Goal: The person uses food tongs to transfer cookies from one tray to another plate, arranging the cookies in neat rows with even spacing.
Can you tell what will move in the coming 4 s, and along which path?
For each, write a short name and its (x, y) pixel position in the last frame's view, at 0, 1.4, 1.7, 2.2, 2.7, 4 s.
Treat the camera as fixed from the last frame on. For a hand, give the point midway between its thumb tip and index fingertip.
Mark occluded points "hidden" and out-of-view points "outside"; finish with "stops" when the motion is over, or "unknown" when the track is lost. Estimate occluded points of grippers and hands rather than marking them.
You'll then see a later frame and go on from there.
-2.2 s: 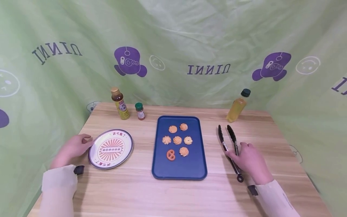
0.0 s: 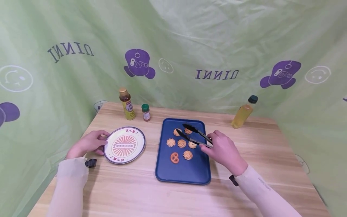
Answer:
black and steel food tongs: (198, 138) (193, 138) (192, 138) (181, 134) (152, 139) (135, 139)
round golden cookie: (177, 132) (177, 131) (177, 131) (166, 128) (136, 134) (121, 136)
right hand: (206, 143) (200, 144) (200, 144) (188, 140) (160, 143) (141, 143)

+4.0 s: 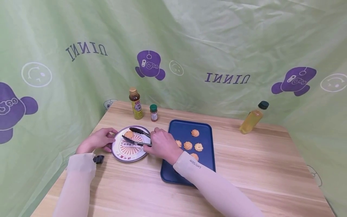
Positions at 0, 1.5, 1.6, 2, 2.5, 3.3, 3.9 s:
black and steel food tongs: (142, 139) (209, 139) (208, 139) (209, 142) (209, 142) (183, 136) (157, 138)
swirled butter cookie: (195, 133) (195, 133) (195, 133) (195, 133) (195, 133) (168, 127) (141, 132)
right hand: (148, 143) (215, 145) (216, 146) (218, 149) (217, 148) (189, 141) (163, 143)

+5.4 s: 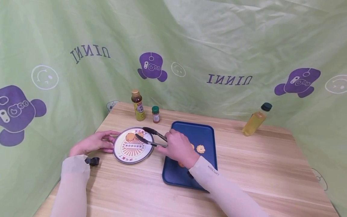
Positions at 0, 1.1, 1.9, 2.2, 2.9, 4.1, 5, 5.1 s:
black and steel food tongs: (156, 139) (194, 150) (195, 152) (195, 152) (183, 147) (140, 148) stops
flower-shaped butter cookie: (179, 146) (179, 146) (179, 146) (178, 146) (166, 141) (125, 144) stops
right hand: (163, 146) (203, 156) (204, 159) (204, 159) (193, 154) (146, 153) stops

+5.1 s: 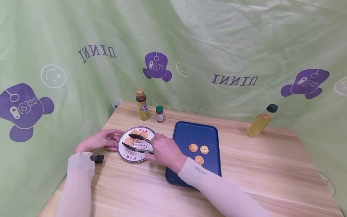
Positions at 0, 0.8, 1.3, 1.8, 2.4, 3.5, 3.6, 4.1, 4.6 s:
black and steel food tongs: (143, 145) (179, 142) (206, 152) (210, 157) (210, 157) (200, 153) (195, 152) (165, 148) (154, 148)
swirled butter cookie: (193, 148) (193, 148) (193, 148) (193, 148) (193, 147) (181, 143) (177, 142) (149, 141) (138, 141)
right hand: (150, 150) (187, 149) (214, 159) (220, 164) (219, 165) (207, 160) (202, 159) (172, 154) (160, 153)

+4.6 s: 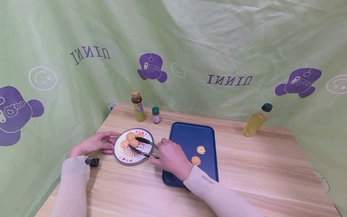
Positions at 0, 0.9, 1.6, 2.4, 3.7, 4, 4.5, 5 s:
black and steel food tongs: (150, 149) (148, 150) (179, 151) (218, 162) (206, 155) (191, 153) (167, 152) (160, 151)
pale ring-shaped butter cookie: (201, 150) (201, 150) (201, 150) (201, 150) (187, 142) (172, 141) (149, 143) (143, 144)
right hand: (156, 155) (155, 155) (187, 157) (227, 170) (213, 162) (199, 160) (174, 159) (167, 158)

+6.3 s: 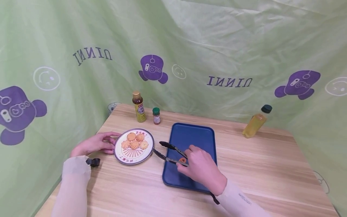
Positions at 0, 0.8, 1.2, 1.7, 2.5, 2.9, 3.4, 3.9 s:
black and steel food tongs: (175, 156) (197, 172) (199, 174) (201, 177) (197, 175) (199, 176) (183, 163) (155, 157)
brown pretzel-shaped cookie: (182, 162) (182, 162) (182, 164) (184, 166) (181, 166) (182, 164) (167, 153) (138, 151)
right hand: (183, 164) (206, 180) (208, 183) (211, 187) (207, 185) (209, 186) (193, 170) (164, 163)

